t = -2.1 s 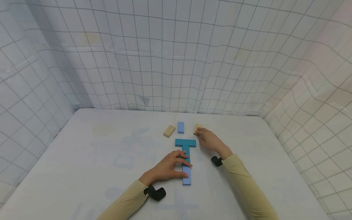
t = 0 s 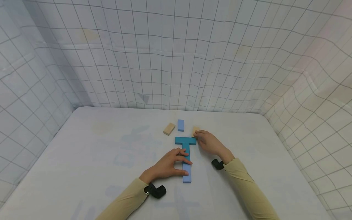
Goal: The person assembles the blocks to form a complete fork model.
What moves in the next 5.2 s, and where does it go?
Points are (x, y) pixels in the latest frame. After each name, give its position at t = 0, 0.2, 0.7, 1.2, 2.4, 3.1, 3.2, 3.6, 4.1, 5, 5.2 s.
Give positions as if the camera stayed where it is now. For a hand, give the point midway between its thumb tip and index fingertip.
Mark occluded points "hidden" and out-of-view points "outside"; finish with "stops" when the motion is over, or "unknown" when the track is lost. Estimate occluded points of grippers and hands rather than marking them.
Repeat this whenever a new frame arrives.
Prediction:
light blue block: (181, 125) (181, 125) (181, 125) (181, 125) (181, 125) (181, 125) (182, 126) (184, 128) (185, 130) stops
right hand: (191, 138) (191, 138) (190, 138) (190, 138) (181, 128) (177, 130) (178, 130) (180, 132) (183, 134) (184, 136) (184, 137)

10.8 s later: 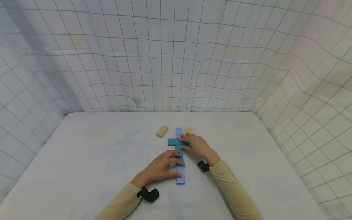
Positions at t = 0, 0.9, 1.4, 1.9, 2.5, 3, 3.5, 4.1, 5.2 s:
left hand: (178, 171) (175, 157) (161, 130) (158, 131) (157, 134) (157, 139) (157, 134) (157, 129) (160, 128)

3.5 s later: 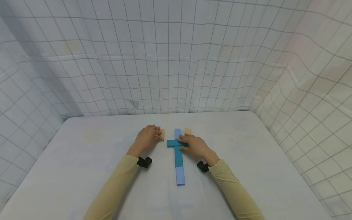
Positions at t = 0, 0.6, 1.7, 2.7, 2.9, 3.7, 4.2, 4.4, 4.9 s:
left hand: (156, 136) (156, 131) (159, 130) stops

